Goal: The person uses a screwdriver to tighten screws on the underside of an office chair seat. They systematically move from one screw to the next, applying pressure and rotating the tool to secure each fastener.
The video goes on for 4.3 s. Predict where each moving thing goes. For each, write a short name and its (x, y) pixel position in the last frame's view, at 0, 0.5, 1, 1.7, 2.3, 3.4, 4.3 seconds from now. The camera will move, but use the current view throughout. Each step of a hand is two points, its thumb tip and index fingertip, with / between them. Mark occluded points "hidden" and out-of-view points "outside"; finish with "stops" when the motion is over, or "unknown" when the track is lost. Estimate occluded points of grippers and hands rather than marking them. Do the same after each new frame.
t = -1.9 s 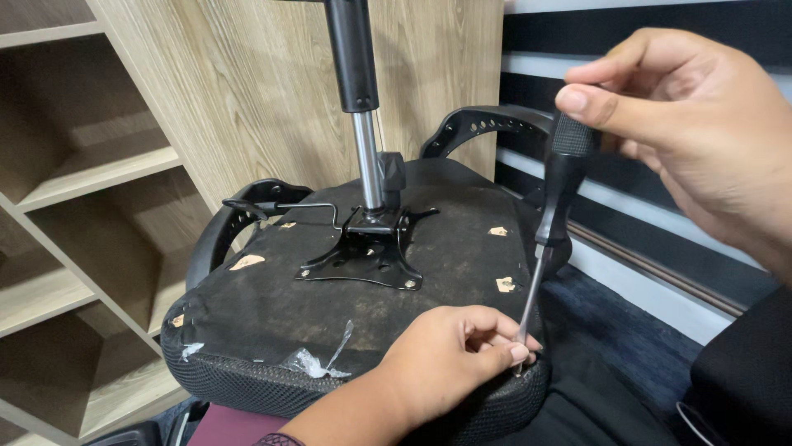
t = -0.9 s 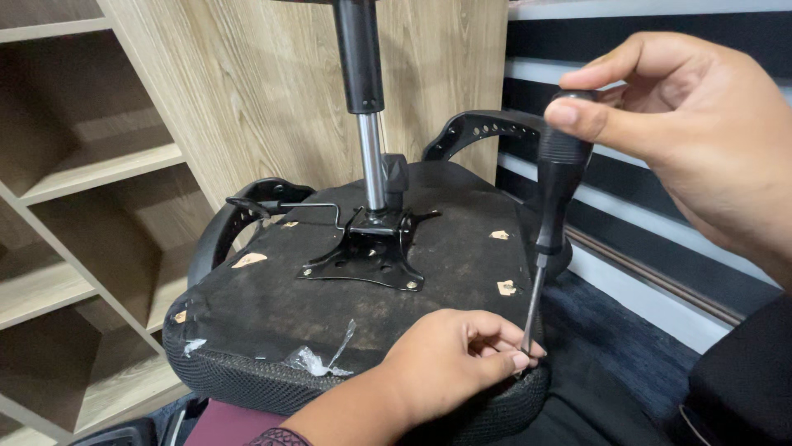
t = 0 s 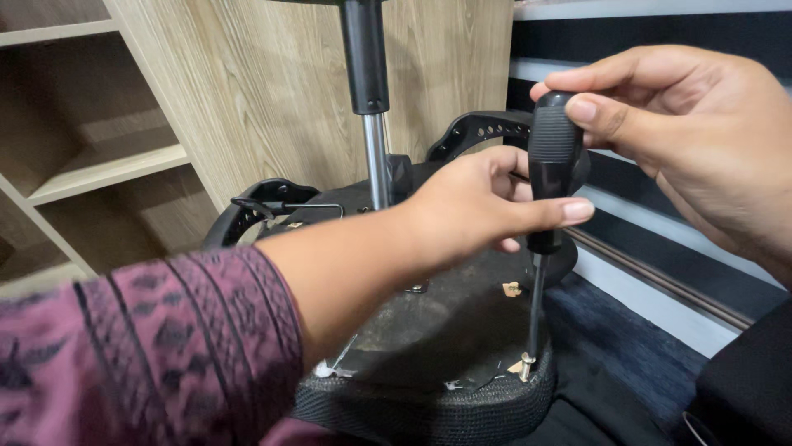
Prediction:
left hand: (591, 213)/(558, 198) (562, 203)/(531, 184) (566, 229)/(543, 206) (574, 237)/(546, 215) (585, 262)/(555, 226) (580, 250)/(542, 218) (563, 234)/(547, 205)
right hand: (590, 105)/(561, 90) (580, 108)/(538, 89) (585, 92)/(559, 84) (580, 108)/(560, 94) (581, 113)/(577, 93) (575, 119)/(569, 91) (581, 114)/(547, 102)

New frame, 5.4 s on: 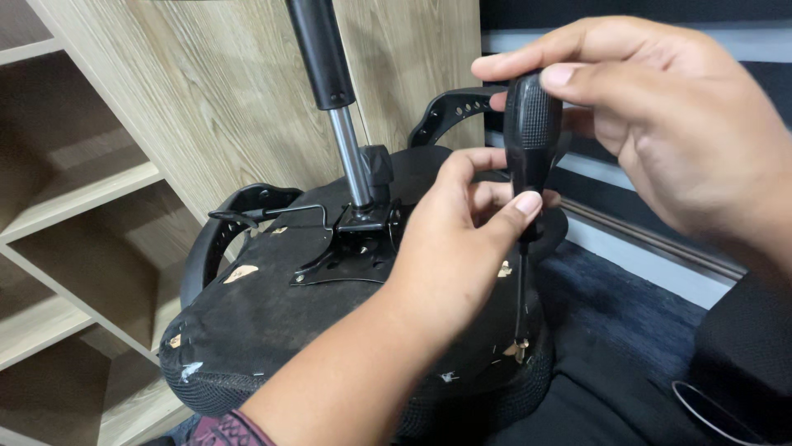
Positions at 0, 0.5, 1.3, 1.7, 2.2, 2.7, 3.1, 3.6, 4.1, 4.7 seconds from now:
black-handled screwdriver: (527, 208) (512, 209) (505, 218) (507, 218) (509, 220) (503, 219) (502, 197) (508, 187) (512, 189) (533, 193)
small silver screw: (520, 352) (522, 347) (521, 342) (522, 340) (521, 341) (519, 338) (516, 333) (506, 339) (510, 339) (521, 332)
left hand: (550, 192)/(525, 156) (540, 208)/(519, 188) (521, 164)/(489, 148) (494, 151)/(485, 124) (524, 186)/(498, 154) (518, 204)/(497, 183) (508, 189)/(504, 165) (517, 192)/(506, 173) (518, 192)/(510, 175) (361, 213)/(318, 196)
right hand: (563, 68)/(513, 72) (529, 93)/(508, 78) (500, 115)/(479, 88) (487, 127)/(473, 91) (482, 134)/(476, 102) (495, 117)/(476, 88) (510, 102)/(483, 58) (541, 88)/(515, 37) (534, 108)/(517, 45) (548, 109)/(534, 58)

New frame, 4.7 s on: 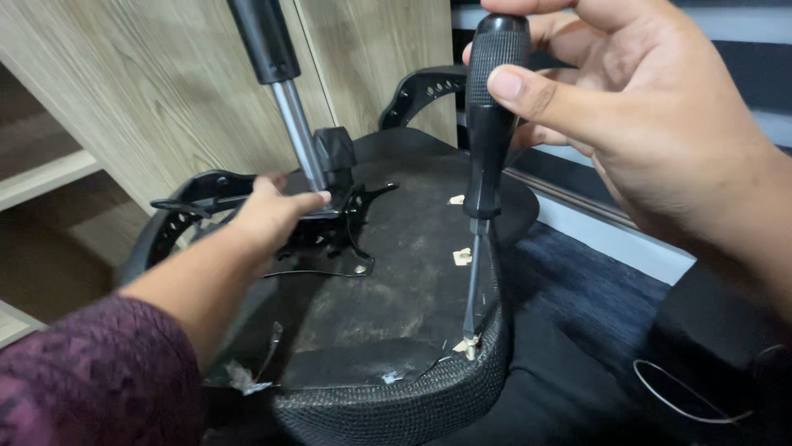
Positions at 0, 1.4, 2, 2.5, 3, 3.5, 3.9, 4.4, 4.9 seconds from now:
black-handled screwdriver: (484, 181) (466, 157) (477, 145) (454, 156) (457, 159) (458, 168) (453, 172) (463, 177) (460, 181)
black office chair: (316, 258) (311, 265) (318, 261) (297, 258) stops
left hand: (324, 197)/(280, 179) (330, 158)/(325, 171) (326, 179)/(312, 172) (443, 178)/(441, 151) (484, 364)/(444, 317) (479, 356)/(441, 317) (479, 343)/(442, 313) (490, 342)/(471, 332) (490, 331)/(477, 329)
right hand: (497, 83)/(484, 21) (490, 34)/outside (502, 19)/outside (455, 48)/outside (456, 49)/outside (461, 65)/(432, 4) (453, 79)/outside (441, 88)/outside (441, 41)/(430, 17)

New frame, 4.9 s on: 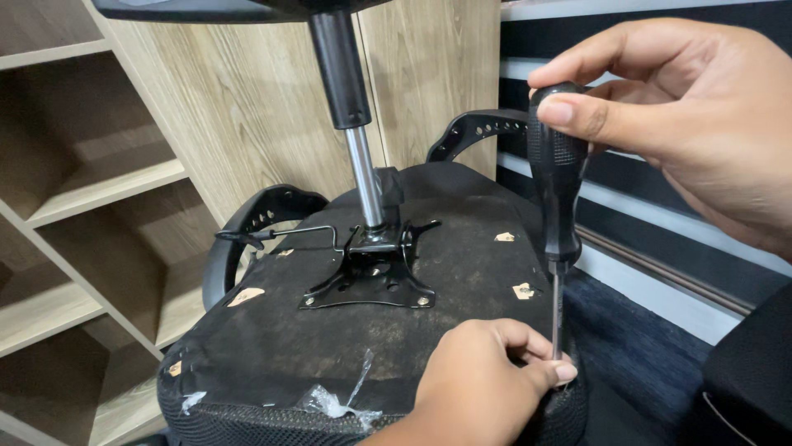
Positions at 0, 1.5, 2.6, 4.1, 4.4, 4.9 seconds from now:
small silver screw: (559, 380) (551, 369) (550, 375) (548, 380) (544, 378) (541, 379)
left hand: (569, 374)/(553, 371) (592, 209)/(566, 192) (577, 223)/(558, 192) (578, 240)/(536, 186) (590, 262)/(550, 239) (585, 256)/(548, 236)
right hand: (558, 112)/(543, 90) (588, 85)/(574, 83) (571, 107)/(544, 93) (583, 96)/(553, 92) (552, 117)/(544, 92) (554, 114)/(549, 105)

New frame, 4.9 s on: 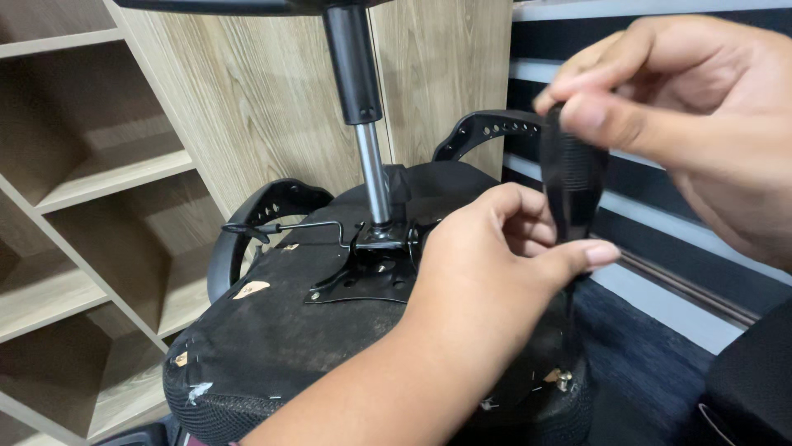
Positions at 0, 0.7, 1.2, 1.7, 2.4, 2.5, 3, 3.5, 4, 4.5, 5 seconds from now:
left hand: (602, 258)/(563, 237) (591, 243)/(580, 206) (593, 261)/(573, 209) (588, 266)/(563, 234) (589, 259)/(561, 227) (599, 272)/(561, 236) (577, 266)/(563, 237) (594, 261)/(568, 229) (587, 264)/(561, 230) (593, 265)/(560, 221) (581, 249)/(571, 201)
right hand: (578, 112)/(572, 103) (612, 95)/(581, 93) (614, 84)/(571, 90) (613, 91)/(576, 93) (588, 117)/(582, 91) (580, 131)/(589, 85) (582, 120)/(579, 88) (586, 120)/(570, 97) (599, 108)/(579, 89) (591, 124)/(571, 103) (585, 117)/(564, 78)

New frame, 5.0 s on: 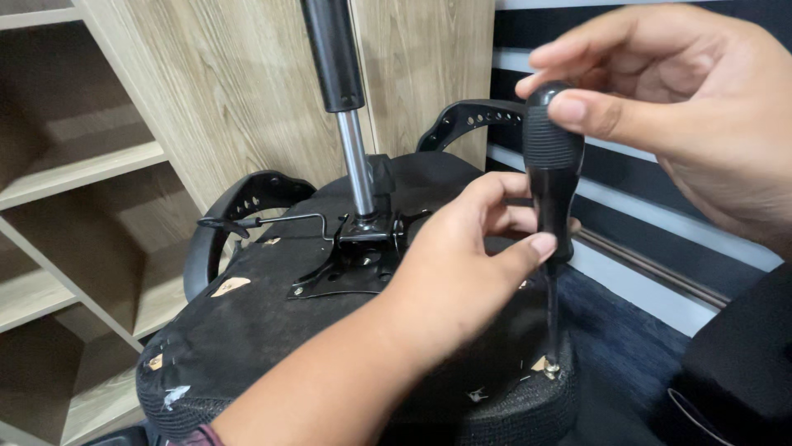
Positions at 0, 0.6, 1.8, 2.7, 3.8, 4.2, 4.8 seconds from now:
black-handled screwdriver: (553, 228) (543, 234) (546, 239) (544, 247) (560, 248) (567, 238) (569, 233)
small silver screw: (552, 372) (560, 367) (562, 362) (563, 366) (573, 369) (566, 368) (557, 371)
left hand: (561, 241)/(550, 192) (547, 160)/(509, 111) (562, 210)/(529, 159) (571, 200)/(518, 148) (545, 226)/(534, 187) (546, 375)/(533, 363) (560, 377)/(544, 363)
right hand: (562, 106)/(540, 66) (552, 118)/(526, 98) (534, 150)/(527, 101) (556, 120)/(519, 119) (574, 114)/(550, 120) (553, 131)/(549, 108) (589, 96)/(550, 105)

